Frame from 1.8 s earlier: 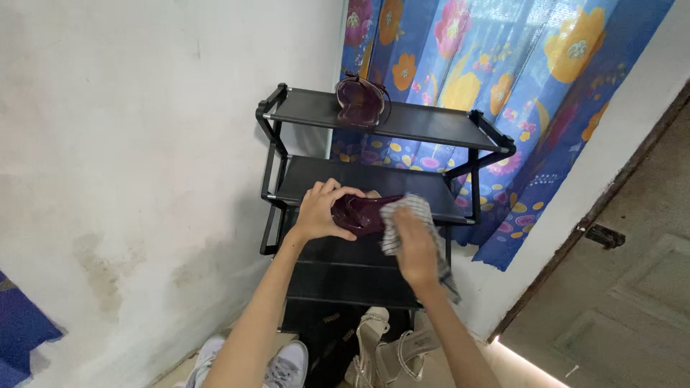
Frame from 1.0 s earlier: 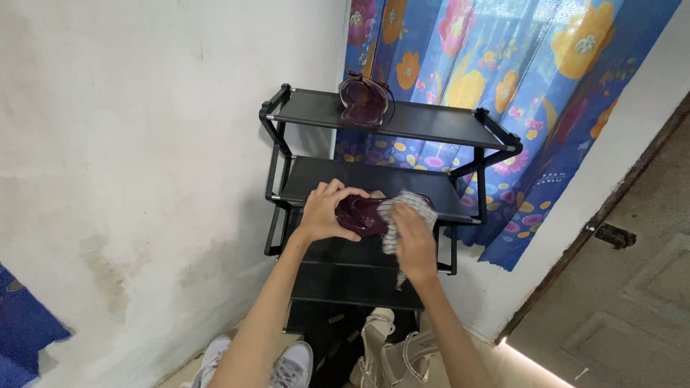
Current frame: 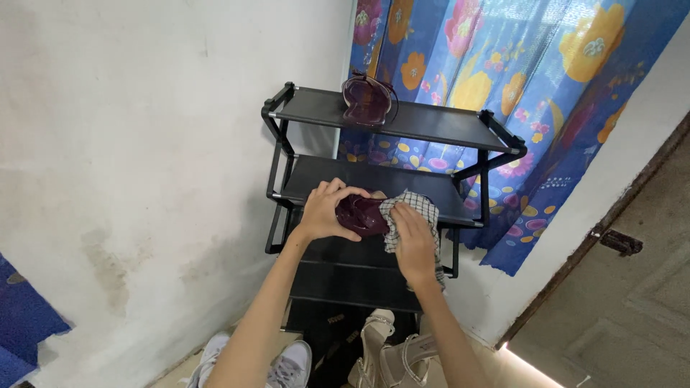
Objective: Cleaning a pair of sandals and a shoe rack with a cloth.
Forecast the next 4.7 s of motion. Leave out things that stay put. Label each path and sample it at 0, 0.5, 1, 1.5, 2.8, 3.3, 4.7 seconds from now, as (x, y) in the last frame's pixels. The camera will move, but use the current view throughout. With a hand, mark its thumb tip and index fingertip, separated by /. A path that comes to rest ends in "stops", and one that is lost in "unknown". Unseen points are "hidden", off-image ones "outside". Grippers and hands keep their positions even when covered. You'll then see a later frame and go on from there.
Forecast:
checkered cloth: (412, 219) (410, 224) (416, 223) (425, 221) (404, 225) (409, 225) (426, 225)
right hand: (406, 234)/(394, 209) (403, 237)/(391, 214) (410, 235)/(400, 212) (421, 233)/(413, 208) (399, 241)/(384, 216) (405, 239)/(392, 216) (427, 242)/(415, 215)

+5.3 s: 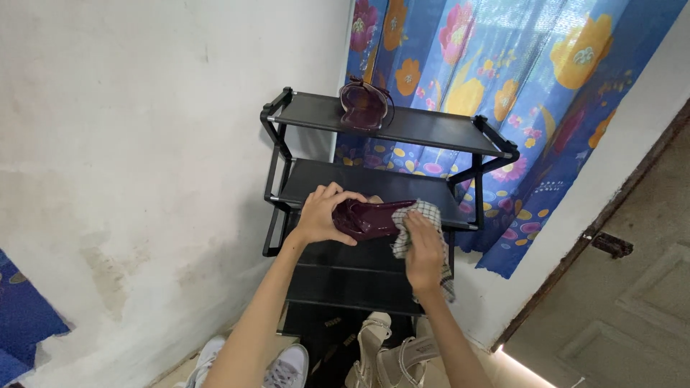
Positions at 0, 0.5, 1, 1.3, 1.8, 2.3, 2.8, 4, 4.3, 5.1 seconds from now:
checkered cloth: (420, 227) (423, 224) (421, 224) (399, 227) (405, 229) (411, 229) (432, 229) (413, 219) (412, 213) (394, 226)
left hand: (352, 249)/(363, 204) (353, 249)/(364, 203) (354, 249)/(365, 203) (353, 247)/(364, 203) (352, 248)/(364, 203) (353, 247)/(365, 203) (354, 247)/(365, 202) (354, 240)/(360, 189) stops
right hand: (418, 244)/(407, 217) (422, 239)/(411, 214) (423, 243)/(411, 216) (396, 242)/(379, 219) (400, 243)/(387, 218) (409, 241)/(396, 217) (432, 246)/(429, 216) (415, 231)/(410, 205) (409, 219)/(403, 194) (402, 233)/(377, 213)

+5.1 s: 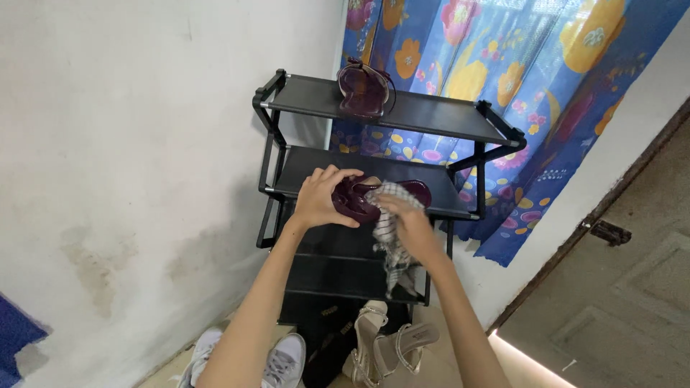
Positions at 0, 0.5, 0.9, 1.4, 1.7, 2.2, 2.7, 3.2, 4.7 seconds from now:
checkered cloth: (395, 216) (396, 213) (409, 212) (410, 209) (407, 208) (412, 205) (405, 204) (399, 207) (391, 207)
right hand: (403, 223)/(378, 202) (399, 215)/(381, 198) (394, 219)/(381, 195) (398, 212)/(385, 192) (408, 210)/(402, 184) (416, 214)/(411, 185) (408, 216)/(390, 194) (400, 212)/(383, 196) (391, 215)/(370, 201)

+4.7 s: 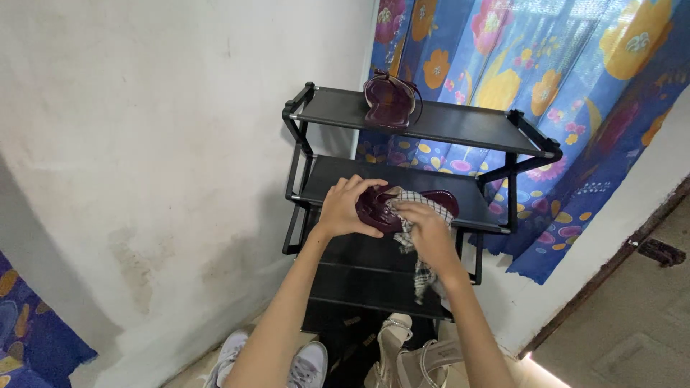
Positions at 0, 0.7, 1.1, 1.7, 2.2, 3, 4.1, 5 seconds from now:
checkered cloth: (418, 220) (440, 224) (424, 231) (420, 227) (429, 223) (422, 226) (414, 220) (438, 222)
right hand: (418, 227)/(397, 212) (452, 232)/(428, 204) (439, 240)/(405, 215) (430, 242)/(402, 213) (437, 241)/(420, 212) (421, 241)/(408, 215) (413, 237)/(397, 210) (436, 231)/(426, 210)

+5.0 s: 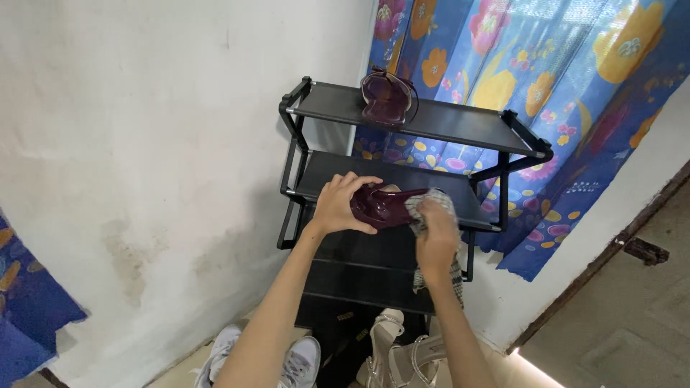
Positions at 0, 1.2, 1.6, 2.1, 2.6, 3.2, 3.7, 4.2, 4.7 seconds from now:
checkered cloth: (433, 219) (433, 213) (437, 215) (420, 222) (412, 221) (420, 222) (415, 218) (416, 218) (421, 218)
right hand: (431, 228)/(422, 206) (435, 230)/(423, 200) (442, 229)/(428, 199) (426, 231)/(410, 207) (416, 234)/(396, 211) (424, 238)/(404, 207) (417, 235)/(398, 206) (414, 228)/(400, 204) (415, 222)/(403, 203)

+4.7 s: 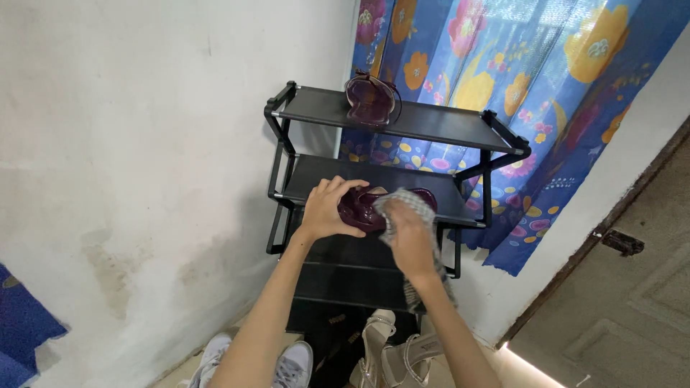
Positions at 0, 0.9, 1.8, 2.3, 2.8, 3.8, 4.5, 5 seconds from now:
checkered cloth: (408, 218) (433, 219) (402, 223) (400, 222) (399, 218) (415, 221) (412, 214) (431, 221)
right hand: (401, 222)/(390, 203) (438, 235)/(430, 204) (408, 239)/(387, 212) (401, 234)/(384, 212) (400, 235)/(378, 212) (406, 227)/(396, 207) (406, 223)/(398, 202) (425, 234)/(419, 210)

